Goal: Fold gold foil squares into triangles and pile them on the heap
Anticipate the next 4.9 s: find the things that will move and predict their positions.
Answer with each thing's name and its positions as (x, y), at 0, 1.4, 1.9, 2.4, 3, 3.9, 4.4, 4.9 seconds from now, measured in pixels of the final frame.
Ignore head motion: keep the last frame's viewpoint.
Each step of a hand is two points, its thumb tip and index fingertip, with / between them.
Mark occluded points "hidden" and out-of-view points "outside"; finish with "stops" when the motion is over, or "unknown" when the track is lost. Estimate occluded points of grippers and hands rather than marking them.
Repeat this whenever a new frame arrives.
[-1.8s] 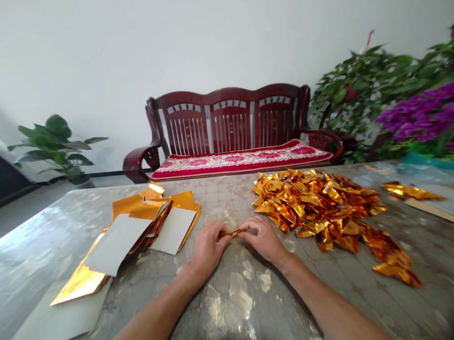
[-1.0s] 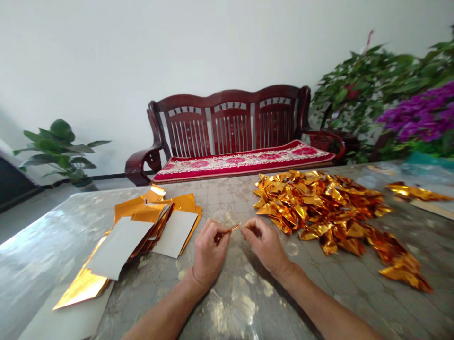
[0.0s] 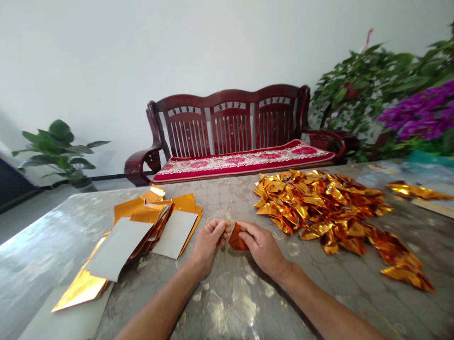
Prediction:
folded gold foil piece: (236, 237) (232, 230) (232, 228) (230, 229) (229, 229) (228, 228) (235, 229) (236, 233)
left hand: (228, 221)/(228, 229) (223, 223)/(220, 228) (221, 222)/(218, 226) (220, 222)/(217, 226) (219, 220)/(217, 226) (220, 220)/(217, 226) (227, 226)/(220, 227) (225, 234)/(229, 234)
right hand: (242, 233)/(233, 225) (244, 227)/(244, 213) (245, 228)/(244, 221) (246, 226)/(243, 228) (244, 224)/(248, 231) (242, 227)/(238, 220) (247, 226)/(247, 226) (249, 229)/(245, 230)

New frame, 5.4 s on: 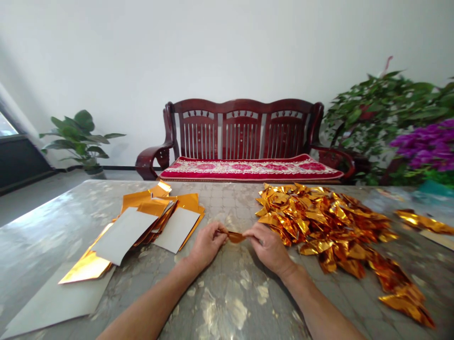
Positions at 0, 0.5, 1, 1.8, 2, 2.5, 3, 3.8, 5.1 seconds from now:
left hand: (228, 236)/(228, 235) (227, 231)/(224, 229) (225, 236)/(227, 226) (223, 237)/(226, 225) (221, 236)/(225, 225) (221, 233)/(224, 224) (223, 231)/(226, 226) (223, 233)/(229, 229) (228, 232)/(229, 229)
right hand: (250, 235)/(242, 236) (243, 237)/(242, 239) (242, 235)/(237, 238) (241, 234)/(238, 239) (238, 234)/(234, 238) (240, 233)/(235, 237) (241, 235)/(235, 233) (240, 236)/(236, 232) (244, 233)/(236, 226)

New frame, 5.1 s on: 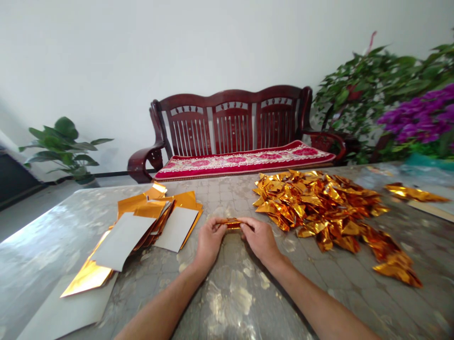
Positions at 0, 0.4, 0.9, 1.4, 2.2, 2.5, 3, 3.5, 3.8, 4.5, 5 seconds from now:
folded gold foil piece: (233, 224) (233, 224) (235, 227) (234, 228) (233, 231) (235, 231) (235, 231) (235, 233) (235, 234) (234, 230) (231, 228)
left hand: (228, 225)/(228, 222) (228, 225)/(228, 223) (230, 225)/(230, 227) (230, 224)/(230, 231) (231, 223)/(227, 233) (232, 224)/(228, 233) (233, 225)/(229, 234) (230, 226)/(228, 235) (231, 226)/(229, 235) (230, 222)/(229, 229) (223, 223)/(226, 224)
right hand: (243, 224)/(235, 218) (242, 224)/(235, 220) (242, 223)/(238, 224) (242, 223)/(238, 231) (241, 225)/(237, 230) (242, 226)/(238, 232) (241, 226)/(238, 233) (239, 226)/(237, 233) (240, 227)/(235, 233) (241, 225)/(236, 230) (242, 228)/(233, 221)

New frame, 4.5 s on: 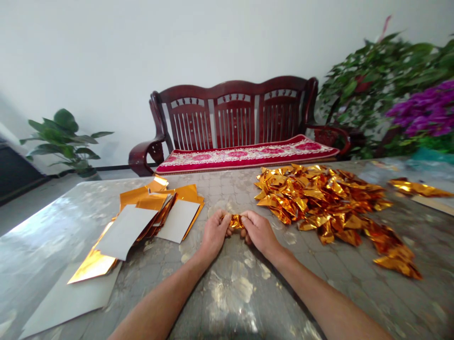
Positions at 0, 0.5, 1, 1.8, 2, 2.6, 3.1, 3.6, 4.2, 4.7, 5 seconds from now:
left hand: (232, 214)/(230, 222) (225, 216)/(228, 217) (230, 216)/(229, 220) (230, 218)/(231, 219) (229, 218)/(231, 219) (232, 223)/(232, 223) (233, 223)/(232, 224) (234, 226)/(233, 227) (230, 217)/(229, 220) stops
right hand: (242, 217)/(238, 223) (244, 220)/(235, 214) (241, 219)/(236, 219) (244, 216)/(238, 215) (243, 218)/(236, 218) (244, 223)/(236, 220) (243, 223)/(235, 220) (242, 225)/(234, 225) (244, 220)/(237, 221) (242, 217)/(236, 219) (243, 215)/(236, 215)

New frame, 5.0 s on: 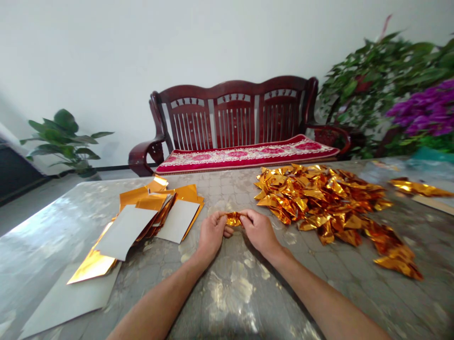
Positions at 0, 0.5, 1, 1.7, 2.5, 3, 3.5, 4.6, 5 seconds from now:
left hand: (229, 215)/(230, 217) (232, 216)/(233, 219) (233, 214)/(233, 219) (227, 213)/(228, 212) (230, 215)/(230, 219) (230, 215)/(232, 228) (230, 219)/(228, 217) (233, 220)/(236, 220) (234, 219)/(236, 221)
right hand: (243, 215)/(236, 215) (242, 215)/(236, 220) (241, 216)/(233, 215) (248, 214)/(241, 207) (242, 215)/(238, 210) (244, 214)/(239, 211) (244, 217)/(237, 213) (239, 218)/(236, 215) (240, 218)/(236, 217)

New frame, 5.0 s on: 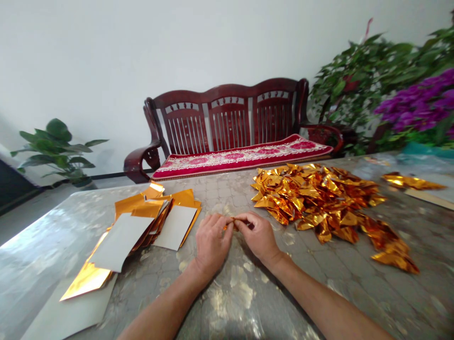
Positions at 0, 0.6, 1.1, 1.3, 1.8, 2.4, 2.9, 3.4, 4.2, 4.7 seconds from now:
folded gold foil piece: (235, 222) (234, 228) (233, 237) (232, 238) (231, 233) (228, 230) (239, 219) (237, 220) (239, 229) (235, 228)
left hand: (231, 223)/(233, 224) (231, 221)/(231, 223) (229, 221)/(229, 226) (228, 220)/(229, 225) (224, 216)/(224, 221) (222, 213)/(219, 219) (228, 226)/(230, 222) (229, 222)/(231, 224) (233, 223)/(233, 223) (231, 222)/(233, 227)
right hand: (237, 221)/(233, 220) (238, 222)/(233, 223) (237, 223)/(235, 226) (237, 224)/(234, 227) (239, 222)/(232, 218) (235, 224)/(231, 219) (243, 219)/(243, 214) (247, 214)/(243, 211) (240, 219)/(242, 224) (237, 220)/(237, 224)

